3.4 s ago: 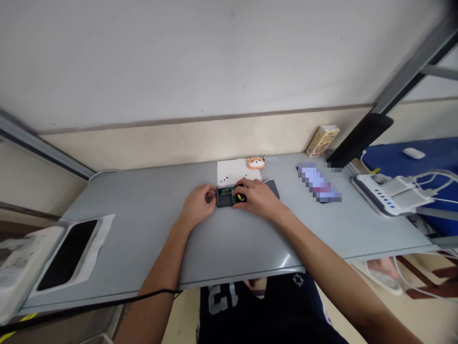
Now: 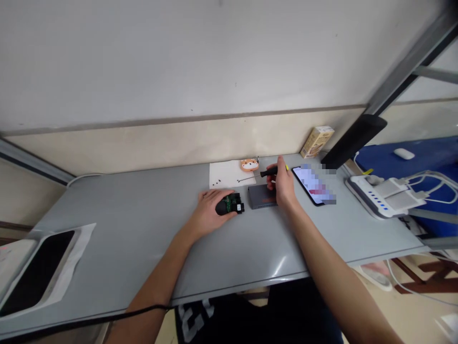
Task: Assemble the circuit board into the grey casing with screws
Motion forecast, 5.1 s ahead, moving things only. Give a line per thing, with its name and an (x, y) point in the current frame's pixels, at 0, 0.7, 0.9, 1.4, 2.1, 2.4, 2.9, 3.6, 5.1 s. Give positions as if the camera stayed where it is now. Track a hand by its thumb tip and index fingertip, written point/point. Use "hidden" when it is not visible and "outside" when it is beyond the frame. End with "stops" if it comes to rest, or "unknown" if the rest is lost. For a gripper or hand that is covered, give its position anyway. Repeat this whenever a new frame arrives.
black and yellow screwdriver: (267, 173) (258, 180) (258, 180) (256, 182) (255, 183) (254, 184) (253, 183) (251, 186) (246, 176)
tiny black screw: (238, 181) (231, 197) (230, 197) (230, 197) (230, 199) (233, 201) hidden hidden hidden
left hand: (235, 211)/(235, 194) (228, 200)/(228, 201) (227, 199)/(228, 201) (228, 200)/(228, 200) (228, 200)/(227, 201) (232, 203)/(230, 203) (235, 213)/(234, 191) (236, 213)/(236, 194) (236, 212)/(235, 204)
right hand: (281, 155)/(268, 169) (268, 159)/(259, 178) (268, 160)/(259, 178) (265, 162)/(257, 179) (265, 163)/(256, 180) (261, 167)/(256, 173) (260, 165)/(257, 177) (252, 172)/(251, 182) (254, 157)/(245, 164)

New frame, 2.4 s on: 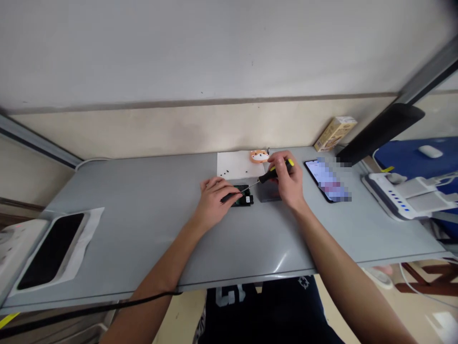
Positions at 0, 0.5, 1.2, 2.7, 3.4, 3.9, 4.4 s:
black and yellow screwdriver: (268, 176) (266, 175) (264, 178) (259, 167) (260, 170) stops
left hand: (241, 194)/(239, 195) (243, 204)/(243, 183) (244, 205)/(244, 186) (244, 204)/(244, 195) (243, 203)/(243, 196) (246, 205)/(241, 197) (247, 205)/(246, 195)
right hand: (277, 158)/(270, 164) (275, 155)/(270, 169) (266, 163)/(264, 174) (271, 146)/(259, 154) (266, 152)/(264, 160) (265, 153)/(265, 159) (265, 153)/(268, 160)

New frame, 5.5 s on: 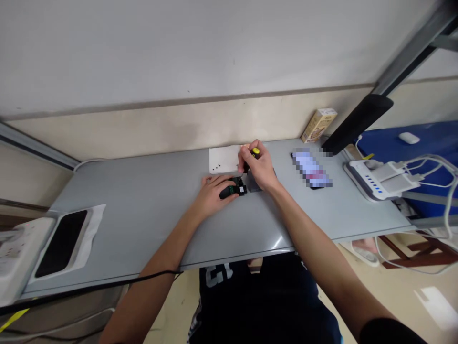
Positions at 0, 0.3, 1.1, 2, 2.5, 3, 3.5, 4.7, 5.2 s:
black and yellow screwdriver: (248, 165) (247, 160) (250, 163) (245, 161) (242, 164) (246, 164) (246, 163) (252, 161) (254, 149)
right hand: (245, 148)/(250, 154) (257, 138)/(242, 147) (248, 145)/(249, 154) (254, 142)/(241, 150) (250, 144)/(240, 149) (256, 141)/(246, 150) (256, 141)/(243, 149) (247, 145)/(250, 153) (263, 139)/(257, 143)

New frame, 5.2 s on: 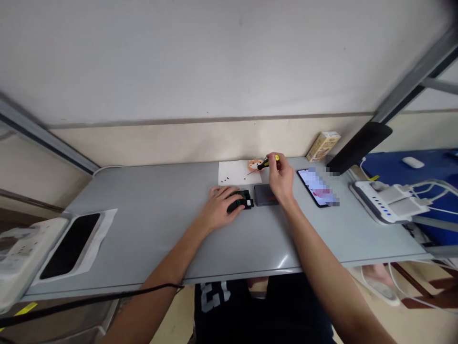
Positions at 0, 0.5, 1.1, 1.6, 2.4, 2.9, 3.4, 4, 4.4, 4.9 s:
black and yellow screwdriver: (263, 164) (255, 170) (249, 174) (247, 176) (238, 175) (229, 173) (235, 171) (238, 172) (235, 176) (236, 175)
tiny black screw: (245, 179) (233, 185) (227, 189) (228, 193) (227, 196) hidden hidden hidden hidden hidden
left hand: (242, 205)/(243, 200) (228, 190)/(229, 185) (228, 191)/(229, 188) (218, 192)/(226, 189) (224, 194)/(229, 195) stops
right hand: (272, 155)/(266, 159) (269, 157)/(260, 163) (264, 159)/(254, 165) (260, 162)/(251, 169) (239, 164)/(238, 169) (221, 160)/(233, 168) (229, 155)/(234, 164) (233, 157)/(237, 166) (237, 157)/(236, 163) (242, 154)/(234, 161)

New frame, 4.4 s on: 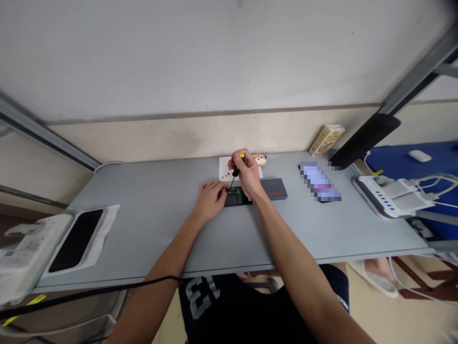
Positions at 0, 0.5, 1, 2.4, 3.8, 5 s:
right hand: (237, 152)/(237, 158) (242, 148)/(235, 156) (250, 145)/(237, 152) (237, 153)/(239, 161) (249, 148)/(235, 154) (244, 148)/(232, 153)

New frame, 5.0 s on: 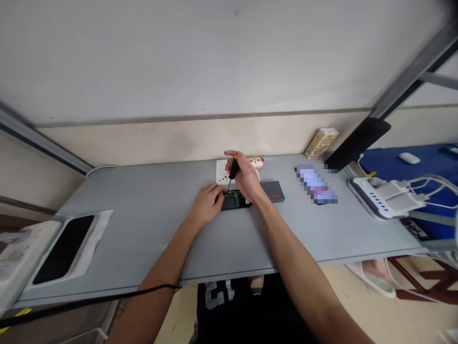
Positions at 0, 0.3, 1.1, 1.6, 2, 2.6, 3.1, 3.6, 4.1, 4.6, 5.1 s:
black and yellow screwdriver: (233, 172) (239, 175) (260, 180) (276, 188) (272, 190) (251, 199) (255, 189) (268, 171) (249, 177) stops
grey casing base tray: (234, 201) (234, 200) (235, 199) (237, 201) (237, 202) (237, 203) (244, 208) (245, 207) (243, 202) stops
grey casing cover with orange lettering: (268, 192) (268, 192) (266, 197) (266, 192) (261, 195) (240, 196) (245, 202) (245, 199) (244, 198) (241, 192) (242, 191)
left hand: (222, 194)/(228, 193) (222, 193)/(228, 193) (225, 203)/(228, 187) (224, 211)/(227, 184) (225, 212)/(229, 185) (231, 214)/(228, 182) (231, 215)/(231, 185) (236, 214)/(235, 193) (230, 200)/(233, 198) (228, 192)/(230, 199) (231, 200)/(231, 190)
right hand: (241, 152)/(229, 156) (236, 155)/(241, 162) (248, 193)/(243, 178) (270, 199)/(261, 189) (263, 203)/(254, 192) (245, 210)/(237, 196) (248, 188)/(247, 190) (285, 163)/(273, 170) (257, 173)/(253, 175) (255, 176)/(251, 176) (258, 174)/(253, 174)

